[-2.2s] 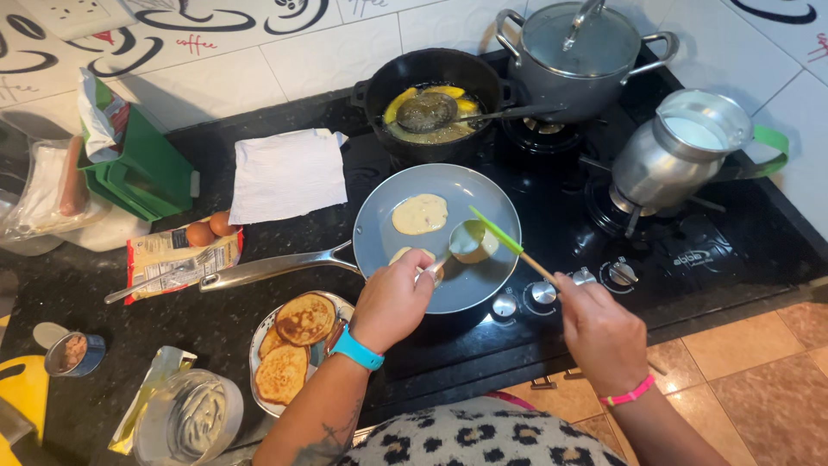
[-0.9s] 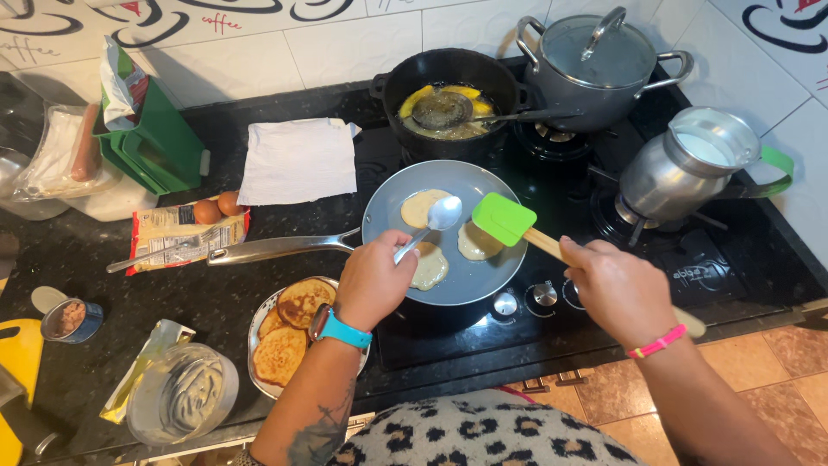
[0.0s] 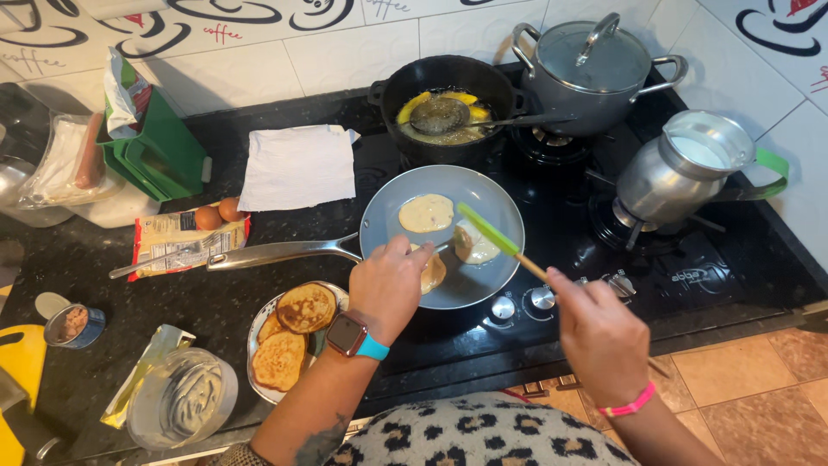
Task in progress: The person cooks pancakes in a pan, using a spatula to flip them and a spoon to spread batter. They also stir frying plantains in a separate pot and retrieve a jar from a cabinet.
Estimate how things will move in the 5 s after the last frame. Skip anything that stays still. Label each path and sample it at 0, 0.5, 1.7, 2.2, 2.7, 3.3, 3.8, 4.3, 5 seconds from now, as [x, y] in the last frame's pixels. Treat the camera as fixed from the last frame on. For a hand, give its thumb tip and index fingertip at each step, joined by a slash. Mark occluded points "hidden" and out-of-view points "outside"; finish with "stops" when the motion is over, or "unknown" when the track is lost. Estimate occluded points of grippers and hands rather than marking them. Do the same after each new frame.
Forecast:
green spatula with wooden handle: [537, 271] [532, 277] [538, 252] [543, 252] [551, 243] [398, 281] [268, 342] [273, 354] [200, 385]
metal spoon: [431, 252] [462, 258] [421, 262] [390, 265] [345, 277] outside outside outside outside
clear plastic batter tub: [182, 399] [182, 399] [182, 399] [182, 399] [182, 399] [182, 399] [182, 399] [206, 392] [122, 347]
left hand: [410, 264]/[429, 245] [421, 271]/[434, 256] [400, 271]/[403, 256] [398, 270]/[401, 257] [383, 270]/[387, 271] [96, 395]/[110, 372] [107, 410]/[100, 396] [174, 441]/[179, 408] [103, 379]/[128, 357]
right hand: [555, 293]/[551, 271] [548, 294]/[542, 283] [555, 270]/[538, 253] [565, 270]/[548, 255] [570, 262]/[555, 251] [407, 302]/[405, 300] [270, 375]/[277, 344] [273, 373]/[271, 364] [184, 394]/[192, 317]

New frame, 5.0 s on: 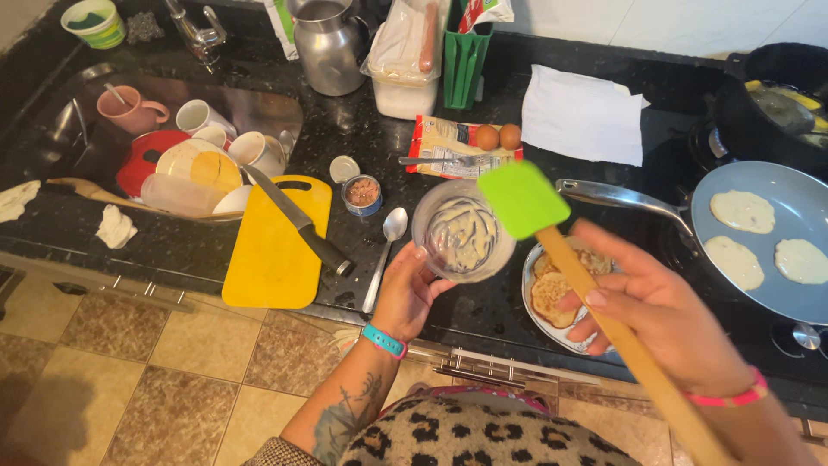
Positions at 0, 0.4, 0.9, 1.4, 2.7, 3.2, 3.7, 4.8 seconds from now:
green spatula with wooden handle: [589, 295] [597, 293] [597, 258] [582, 281] [625, 290] [669, 244] [672, 247] [673, 214]
clear plastic batter tub: [464, 230] [475, 221] [495, 208] [487, 212] [493, 202] [485, 211] [488, 208] [501, 208]
left hand: [423, 251]/[432, 239] [432, 238]/[439, 228] [461, 238]/[448, 202] [453, 243]/[436, 195] [459, 230]/[440, 183] [443, 231]/[440, 187] [440, 226]/[439, 181] [463, 230]/[450, 180]
right hand: [587, 299]/[577, 229] [572, 293]/[561, 255] [555, 224]/[545, 213] [515, 254]/[506, 247] [568, 251]/[555, 255] [606, 218]/[592, 209] [590, 228]/[578, 221] [602, 187]/[585, 185]

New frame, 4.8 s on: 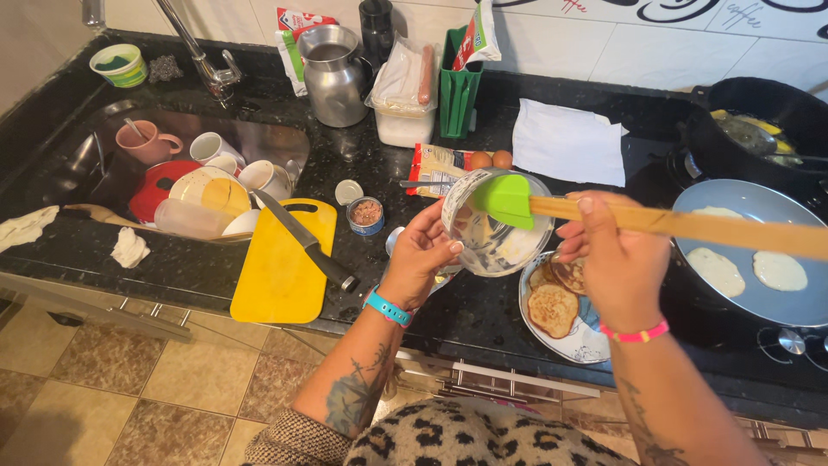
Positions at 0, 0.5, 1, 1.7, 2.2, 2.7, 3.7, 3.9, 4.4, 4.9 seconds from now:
green spatula with wooden handle: [653, 221] [637, 258] [580, 275] [615, 273] [613, 263] [617, 268] [560, 356] [564, 353] [585, 351] [649, 282]
clear plastic batter tub: [498, 223] [500, 231] [496, 232] [486, 211] [492, 218] [501, 217] [499, 227] [508, 230] [513, 228] [528, 242]
left hand: [463, 245]/[450, 200] [464, 247]/[454, 202] [469, 256]/[454, 203] [458, 239]/[439, 196] [467, 251]/[442, 198] [473, 252]/[450, 198] [465, 259]/[454, 206] [474, 263]/[465, 209] [479, 249]/[471, 203] [493, 220]/[494, 218]
right hand: [588, 199]/[573, 199] [541, 247]/[537, 235] [505, 254]/[503, 244] [548, 251]/[546, 241] [538, 241]/[538, 233] [545, 255]/[539, 247] [523, 322]/[501, 308] [544, 323]/[519, 317] [547, 322]/[535, 307] [575, 270]/[560, 258]

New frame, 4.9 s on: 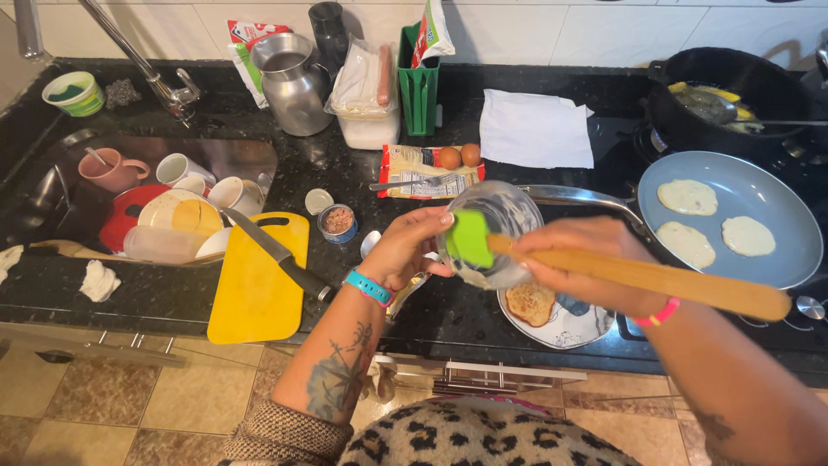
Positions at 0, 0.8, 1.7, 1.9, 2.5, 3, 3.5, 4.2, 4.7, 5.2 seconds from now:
green spatula with wooden handle: [602, 265] [620, 264] [622, 292] [625, 287] [649, 288] outside outside outside outside outside
clear plastic batter tub: [492, 234] [492, 226] [516, 195] [516, 187] [576, 183] [704, 168] [633, 172] [617, 179] [615, 186] [615, 187]
left hand: [454, 217]/[458, 213] [466, 230]/[457, 200] [510, 237]/[473, 176] [514, 237]/[470, 174] [565, 242]/[522, 167] [668, 189]/[640, 165] [603, 192]/[587, 188] [595, 205]/[579, 194] [591, 211]/[578, 202] [587, 211]/[578, 204]
right hand: [531, 261]/[515, 250] [569, 237]/[573, 249] [585, 255]/[570, 253] [589, 252]/[572, 250] [632, 264]/[612, 255] outside outside [823, 312]/[805, 288] outside outside

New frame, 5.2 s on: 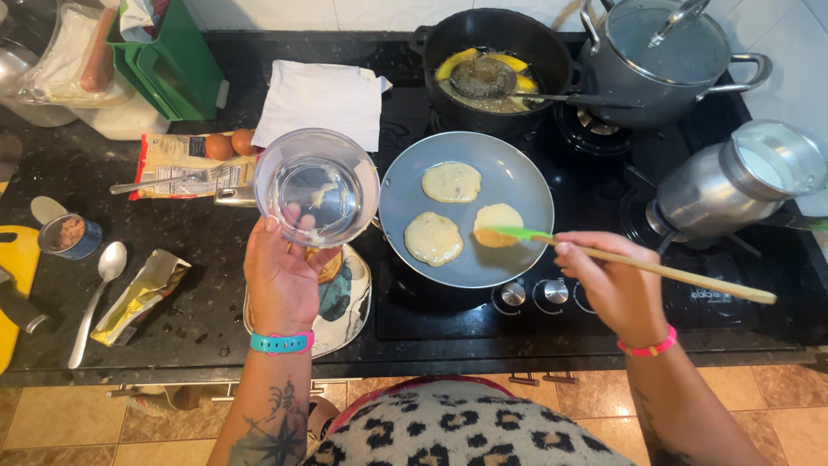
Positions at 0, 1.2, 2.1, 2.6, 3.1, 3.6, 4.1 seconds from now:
green spatula with wooden handle: [615, 258] [587, 245] [601, 232] [608, 210] [600, 205] [587, 194] [580, 175]
right hand: [564, 247]/[560, 240] [543, 237]/[539, 231] [554, 232]/[550, 227] [556, 220]/[550, 218] [560, 223]/[554, 224] [550, 214]/[542, 217] [545, 201]/[540, 205]

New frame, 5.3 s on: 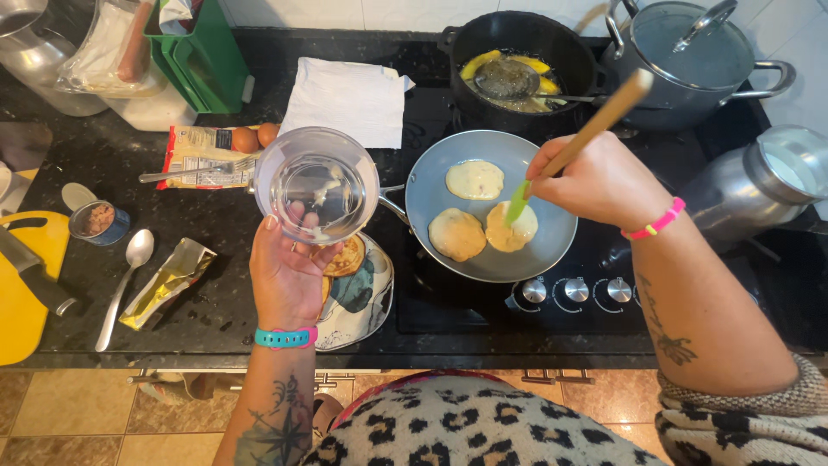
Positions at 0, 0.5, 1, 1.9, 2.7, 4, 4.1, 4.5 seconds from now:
green spatula with wooden handle: [567, 153] [630, 186] [625, 221] [609, 137] [636, 152] [634, 144] [627, 143] [612, 129]
left hand: [272, 218]/[278, 218] [272, 218]/[281, 208] stops
right hand: [532, 182]/[531, 179] [585, 197]/[577, 185] [591, 222]/[585, 214] [578, 160]/[569, 165] [605, 161]/[598, 164] [597, 168]/[595, 171] [599, 170]/[594, 171] [585, 151]/[575, 157]

